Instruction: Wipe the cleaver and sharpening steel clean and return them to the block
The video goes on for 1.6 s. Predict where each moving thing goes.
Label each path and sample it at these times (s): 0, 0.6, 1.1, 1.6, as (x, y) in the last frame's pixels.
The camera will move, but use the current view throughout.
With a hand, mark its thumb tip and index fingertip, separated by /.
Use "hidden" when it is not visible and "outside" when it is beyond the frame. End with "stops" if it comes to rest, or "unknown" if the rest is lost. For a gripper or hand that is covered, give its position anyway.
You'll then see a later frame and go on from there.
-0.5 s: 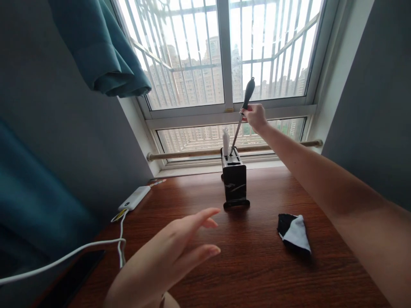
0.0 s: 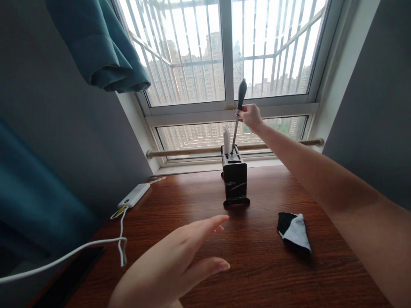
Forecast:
black-handled sharpening steel: hidden (233, 138) (232, 145) (238, 145)
left hand: (223, 267)/(230, 219) (225, 269)/(227, 220) (224, 276)/(229, 224) (251, 233)/(252, 210)

